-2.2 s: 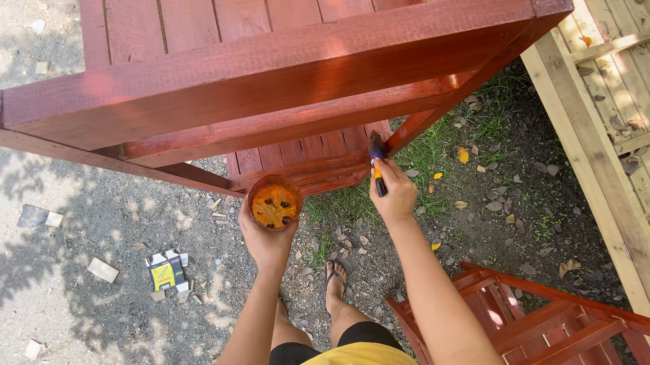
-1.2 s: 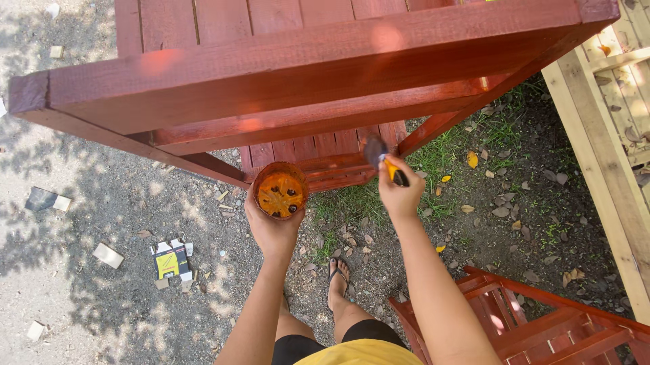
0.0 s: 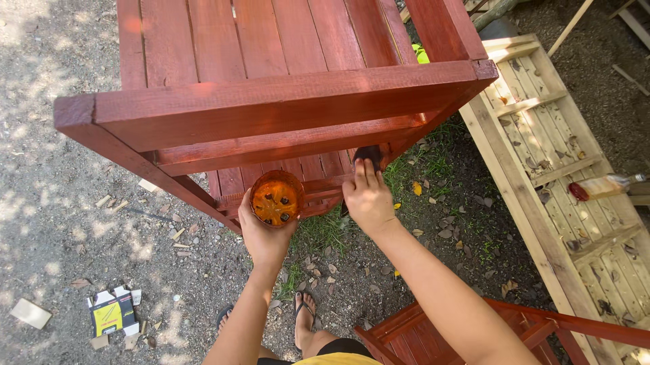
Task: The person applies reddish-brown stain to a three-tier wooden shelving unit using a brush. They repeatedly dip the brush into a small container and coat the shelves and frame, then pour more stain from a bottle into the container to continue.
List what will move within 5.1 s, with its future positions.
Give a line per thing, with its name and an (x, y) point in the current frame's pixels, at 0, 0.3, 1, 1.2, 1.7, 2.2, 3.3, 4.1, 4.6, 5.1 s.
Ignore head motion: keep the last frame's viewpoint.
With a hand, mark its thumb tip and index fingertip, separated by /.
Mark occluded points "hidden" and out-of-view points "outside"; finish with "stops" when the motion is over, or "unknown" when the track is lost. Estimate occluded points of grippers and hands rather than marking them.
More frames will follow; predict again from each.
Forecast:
small round plastic stain container: (276, 200) (278, 197) (275, 196) (272, 196) (274, 198) (296, 204) (251, 219) (201, 241) (183, 244) (181, 250)
paintbrush with yellow and black handle: (367, 162) (366, 165) (357, 160) (360, 163) (347, 187) (363, 209) (335, 207) (351, 187) (297, 194) (243, 187)
left hand: (294, 217)/(249, 190) (295, 216)/(249, 188) (293, 216)/(247, 187) (291, 213)/(243, 186) (292, 217)/(247, 188) (309, 225)/(270, 193) (272, 232)/(226, 210) (230, 247)/(172, 235) (212, 251)/(152, 241) (209, 256)/(147, 248)
right hand: (353, 186)/(357, 186) (353, 190)/(353, 184) (354, 183)/(350, 172) (350, 180)/(353, 173) (344, 202)/(339, 196) (361, 217)/(357, 211) (331, 211)/(331, 206) (345, 190)/(343, 182) (292, 189)/(293, 183) (233, 181)/(234, 175)

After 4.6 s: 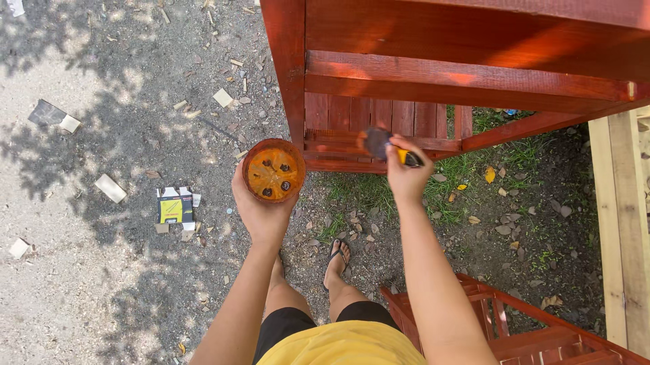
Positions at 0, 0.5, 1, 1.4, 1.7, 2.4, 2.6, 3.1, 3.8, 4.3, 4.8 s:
small round plastic stain container: (273, 171) (270, 177) (272, 179) (276, 174) (280, 171) (316, 174) (322, 174) (288, 179) (287, 175) (290, 174) (293, 181)
paintbrush with yellow and black handle: (392, 150) (339, 127) (340, 123) (339, 124) (333, 121) (444, 142) (462, 147) (342, 131) (338, 118) (341, 118) (355, 124)
left hand: (297, 186)/(246, 160) (293, 190)/(241, 166) (296, 192)/(243, 170) (297, 192)/(244, 166) (301, 189)/(248, 161) (335, 192)/(287, 161) (341, 193)/(294, 162) (311, 193)/(259, 169) (309, 189)/(256, 166) (312, 190)/(260, 165) (315, 197)/(263, 172)
right hand: (389, 143)/(391, 137) (331, 118)/(333, 112) (334, 114)/(339, 112) (332, 114)/(337, 115) (330, 115)/(336, 115) (443, 136)/(450, 137) (459, 146)/(464, 143) (333, 123)/(337, 119) (331, 104)/(334, 105) (335, 106)/(339, 107) (352, 116)/(355, 115)

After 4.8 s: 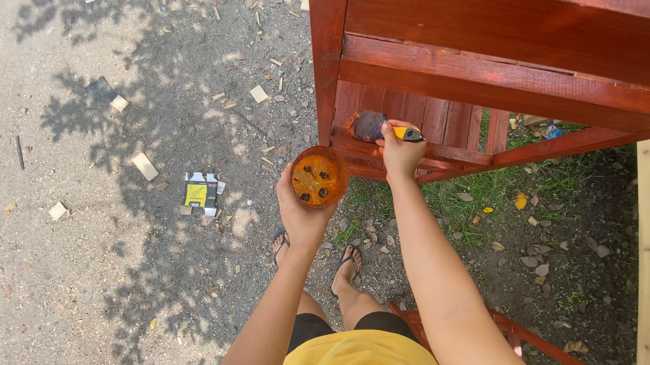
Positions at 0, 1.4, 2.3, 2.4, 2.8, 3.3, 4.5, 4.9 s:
small round plastic stain container: (318, 177) (338, 185) (224, 194) (226, 177) (214, 65) (278, 20) (312, 90) (319, 110)
paintbrush with yellow and black handle: (386, 129) (428, 215) (215, 205) (214, 191) (241, 62) (298, 31) (312, 106) (319, 120)
left hand: (337, 195)/(290, 164) (356, 207)/(317, 168) (236, 224)/(200, 161) (231, 210)/(201, 149) (227, 102)/(195, 39) (270, 52)/outside (286, 94)/(336, 68) (299, 117)/(336, 95)
right hand: (384, 121)/(387, 121) (423, 212)/(428, 209) (203, 186)/(224, 176) (213, 163)/(234, 156) (277, 75)/(289, 70) (302, 59)/(315, 53) (297, 141)/(305, 144) (313, 166)/(317, 167)

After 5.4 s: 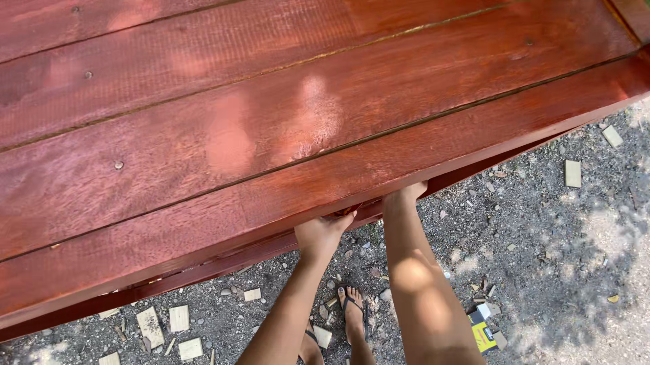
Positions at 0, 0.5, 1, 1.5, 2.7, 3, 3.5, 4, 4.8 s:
small round plastic stain container: (340, 213) hidden hidden hidden (371, 180) (368, 180) (365, 178) (364, 178) (361, 183)
left hand: (355, 212)/(339, 198) (308, 199)/(326, 187) (309, 188)/(327, 172) (346, 188)/(337, 172) (390, 168)/(363, 153) (386, 168)/(362, 157) (372, 163)/(354, 156) (382, 172)/(360, 166) (376, 174)/(356, 169)
right hand: (427, 157)/(414, 144) (412, 143)/(396, 133) (392, 141)/(380, 136) (416, 224)/(414, 225) (421, 104)/(413, 102) (416, 104)/(409, 102) (429, 86)/(423, 84) (442, 85)/(439, 82) (431, 88)/(430, 84)

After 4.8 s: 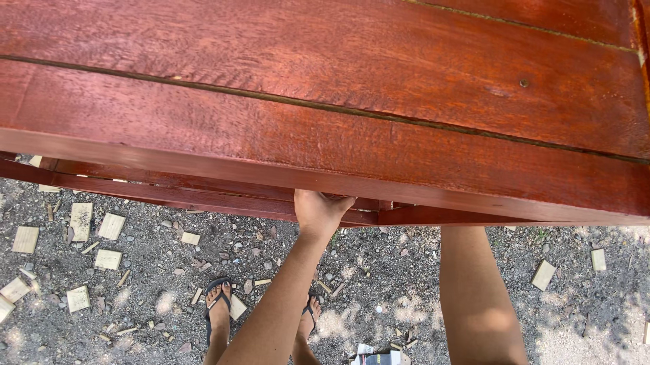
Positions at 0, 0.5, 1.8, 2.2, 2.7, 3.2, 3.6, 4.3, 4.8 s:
small round plastic stain container: (335, 197) (335, 194) outside outside outside outside outside outside outside
left hand: (354, 196)/(337, 181) (356, 195)/(326, 171) outside outside outside outside outside outside outside
right hand: (450, 139)/(451, 135) (465, 143)/(467, 138) outside outside outside outside outside outside unknown

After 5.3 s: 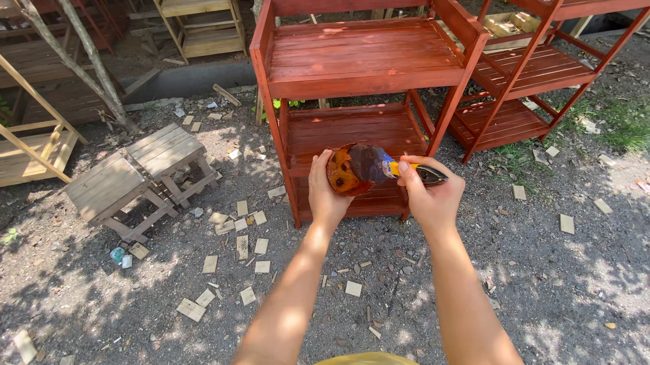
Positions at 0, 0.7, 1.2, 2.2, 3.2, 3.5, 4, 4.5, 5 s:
small round plastic stain container: (350, 170) (508, 174) (530, 122) (478, 53) (404, 31) (389, 33) (378, 35) (389, 52) (394, 54)
paintbrush with yellow and black handle: (394, 168) (523, 161) (539, 120) (478, 47) (404, 24) (389, 27) (379, 31) (392, 48) (396, 50)
clear glass stain bottle: hidden hidden (395, 30) (395, 30) (395, 30) (395, 30) (395, 30) (395, 30) (416, 21)
left hand: (361, 186)/(329, 151) (500, 198)/(486, 146) (530, 141)/(511, 103) (484, 65)/(467, 46) (412, 39)/(394, 27) (398, 40)/(380, 31) (384, 39)/(370, 34) (396, 54)/(382, 52) (399, 58)/(386, 53)
right hand: (403, 164)/(404, 159) (523, 151)/(527, 154) (534, 121)/(536, 117) (476, 39)/(477, 36) (408, 22)/(407, 19) (404, 18)/(401, 16) (405, 34)/(405, 32) (398, 50)/(397, 38) (415, 38)/(423, 35)

